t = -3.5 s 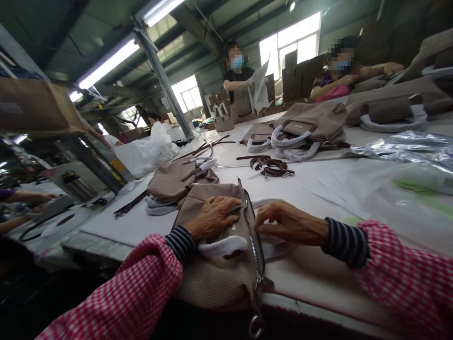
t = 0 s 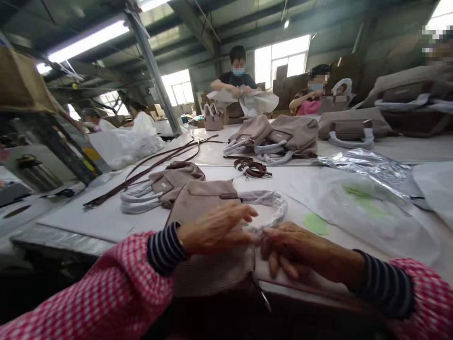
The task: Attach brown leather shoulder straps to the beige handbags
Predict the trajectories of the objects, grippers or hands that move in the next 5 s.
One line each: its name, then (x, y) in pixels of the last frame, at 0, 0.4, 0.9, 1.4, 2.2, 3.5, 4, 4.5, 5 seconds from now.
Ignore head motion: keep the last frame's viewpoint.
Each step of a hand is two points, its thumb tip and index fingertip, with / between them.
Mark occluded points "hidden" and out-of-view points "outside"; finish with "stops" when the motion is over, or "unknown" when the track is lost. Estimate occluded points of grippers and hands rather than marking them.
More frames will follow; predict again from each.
beige handbag with wrapped handles: (211, 236) (213, 239) (197, 246) (191, 229) (202, 230) (193, 215) (197, 219) (194, 213) (195, 213)
left hand: (257, 235)/(259, 217) (250, 197)/(241, 207) (196, 214)/(222, 196) (245, 191)/(246, 192) (231, 184)/(228, 187) (218, 216)/(238, 221) (218, 210)/(224, 217) (213, 217)/(219, 226) (214, 218)/(221, 224)
right hand: (261, 229)/(265, 260) (257, 218)/(258, 228) (221, 235)/(217, 223) unknown

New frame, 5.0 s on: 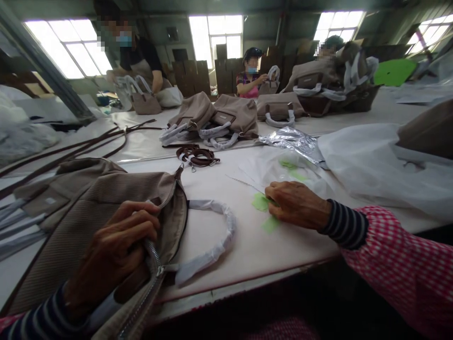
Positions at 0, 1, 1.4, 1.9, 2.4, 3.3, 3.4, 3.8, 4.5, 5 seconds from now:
beige handbag with wrapped handles: (106, 241) (118, 247) (122, 248) (92, 262) (122, 247) (104, 260) (106, 260) (111, 267) (123, 263) (123, 263)
small green tag: (260, 201) (262, 202) (210, 196) hidden hidden hidden hidden hidden hidden hidden
left hand: (143, 237)/(153, 242) (141, 234)/(152, 242) (142, 233)/(155, 241) (138, 227)/(128, 240) (150, 204)/(145, 207) (144, 222)/(137, 233) (143, 223)/(138, 233) (145, 227)/(140, 231) (154, 222)/(151, 222) (152, 219)/(149, 222)
right hand: (272, 204)/(273, 205) (274, 196)/(278, 201) (213, 198)/(218, 202) (170, 235)/(166, 235) (176, 231)/(170, 234) (172, 223)/(171, 228) stops

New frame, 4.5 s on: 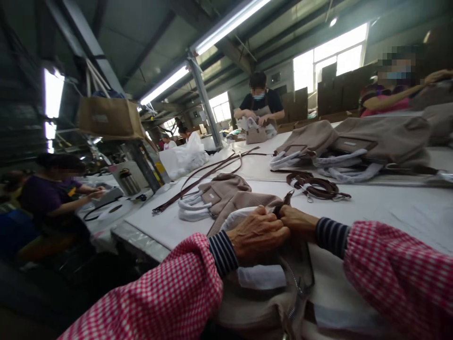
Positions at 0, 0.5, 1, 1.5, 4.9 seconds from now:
left hand: (283, 241)/(279, 240) (282, 237)/(278, 239) (281, 234)/(270, 241) (280, 232)/(270, 241) unknown

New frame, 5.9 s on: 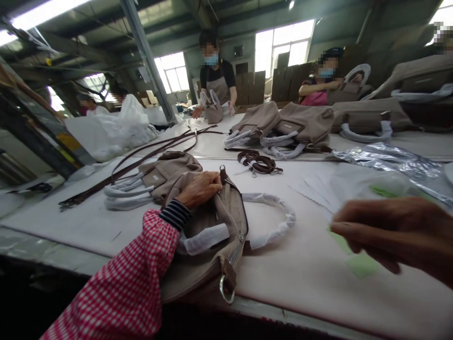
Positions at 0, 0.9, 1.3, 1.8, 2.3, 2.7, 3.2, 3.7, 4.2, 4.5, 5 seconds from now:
coiled brown leather strap: (261, 164) (261, 164) (261, 164) (261, 164) (261, 164) (261, 164) (256, 164) (253, 219) (258, 216) stops
right hand: (324, 223)/(338, 240) (240, 201)/(238, 205) (240, 202)/(238, 207) (241, 203)/(240, 207) (250, 187)/(250, 192) (288, 164)/(288, 167) (263, 172)/(260, 174) (293, 225)/(289, 239) (299, 196)/(304, 201) (275, 196)/(280, 197) (260, 192)/(262, 193)

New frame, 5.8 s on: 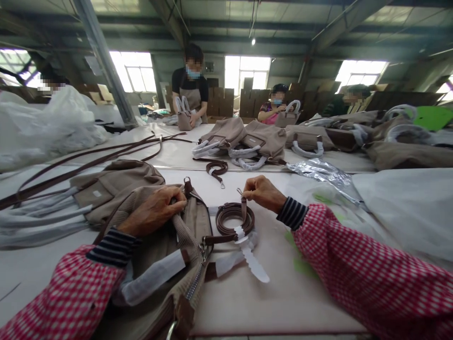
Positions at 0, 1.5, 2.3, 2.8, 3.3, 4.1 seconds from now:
beige handbag with wrapped handles: (159, 260) (159, 256) (161, 259) (165, 271) stops
coiled brown leather strap: (234, 220) (234, 220) (232, 218) (223, 228) (224, 226) (220, 226)
thin plastic tag string: (244, 195) (258, 199) (241, 197) hidden hidden hidden
right hand: (245, 195)/(245, 198) (263, 217)/(266, 220) (248, 202)/(241, 199) (209, 209)/(208, 211) (208, 208)/(208, 210) (200, 210)/(198, 209)

